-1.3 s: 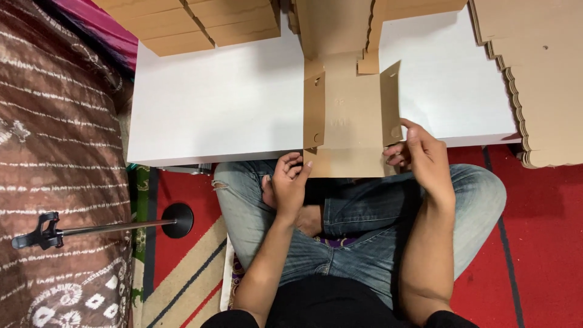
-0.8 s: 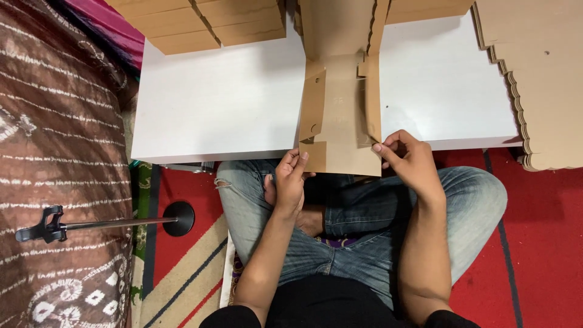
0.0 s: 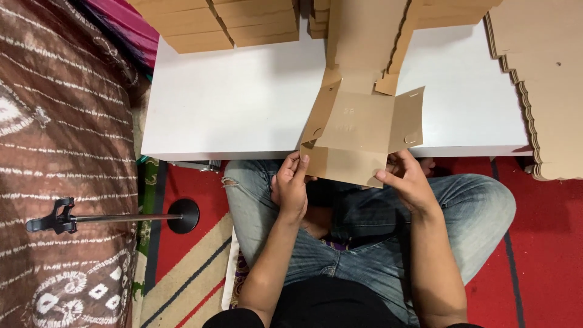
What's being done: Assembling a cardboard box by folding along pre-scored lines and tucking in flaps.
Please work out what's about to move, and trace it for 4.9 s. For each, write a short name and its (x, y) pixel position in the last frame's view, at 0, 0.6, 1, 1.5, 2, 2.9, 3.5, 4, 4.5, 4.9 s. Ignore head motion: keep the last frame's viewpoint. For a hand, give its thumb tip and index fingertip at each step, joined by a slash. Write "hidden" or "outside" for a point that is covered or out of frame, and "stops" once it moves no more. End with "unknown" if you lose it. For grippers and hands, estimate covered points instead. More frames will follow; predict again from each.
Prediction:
brown cardboard box blank: (362, 100) (361, 97) (352, 96) (346, 95) (343, 92) (335, 93) (335, 95) (339, 98) stops
left hand: (305, 157)/(305, 154) (309, 158)/(309, 155) (308, 160)/(309, 159) (300, 159)/(307, 169) (302, 166)/(310, 163) (297, 155)/(308, 168) (297, 157)/(301, 164) (301, 155)/(304, 171) (300, 153)/(303, 165) (300, 153)/(304, 163)
right hand: (377, 172)/(382, 146) (415, 155)/(410, 151) (377, 156)/(377, 170) (368, 164)/(366, 165) (372, 155)/(368, 165) (365, 156)/(363, 175) (365, 160)/(358, 164) (373, 153)/(367, 166) (374, 154)/(367, 162) (379, 152)/(372, 161)

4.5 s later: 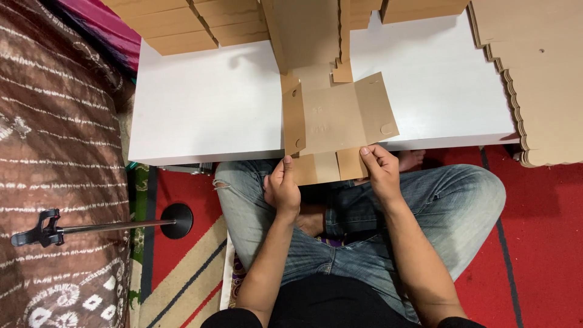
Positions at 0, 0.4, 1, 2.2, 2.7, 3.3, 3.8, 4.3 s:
brown cardboard box blank: (328, 95) (328, 95) (327, 95) (323, 96) (325, 95) (330, 98) (327, 108) (328, 119)
left hand: (290, 152)/(294, 163) (289, 152)/(295, 162) (291, 155)/(291, 155) (294, 153)/(293, 155) (296, 163)/(288, 150) (295, 158)/(298, 162) (289, 157)/(293, 168) (295, 160)/(293, 152)
right hand: (364, 149)/(358, 157) (369, 147)/(363, 156) (363, 153)/(371, 134) (364, 150)/(360, 164) (364, 152)/(361, 150) (368, 146)/(367, 135) (374, 149)/(368, 165) (374, 151)/(367, 153)

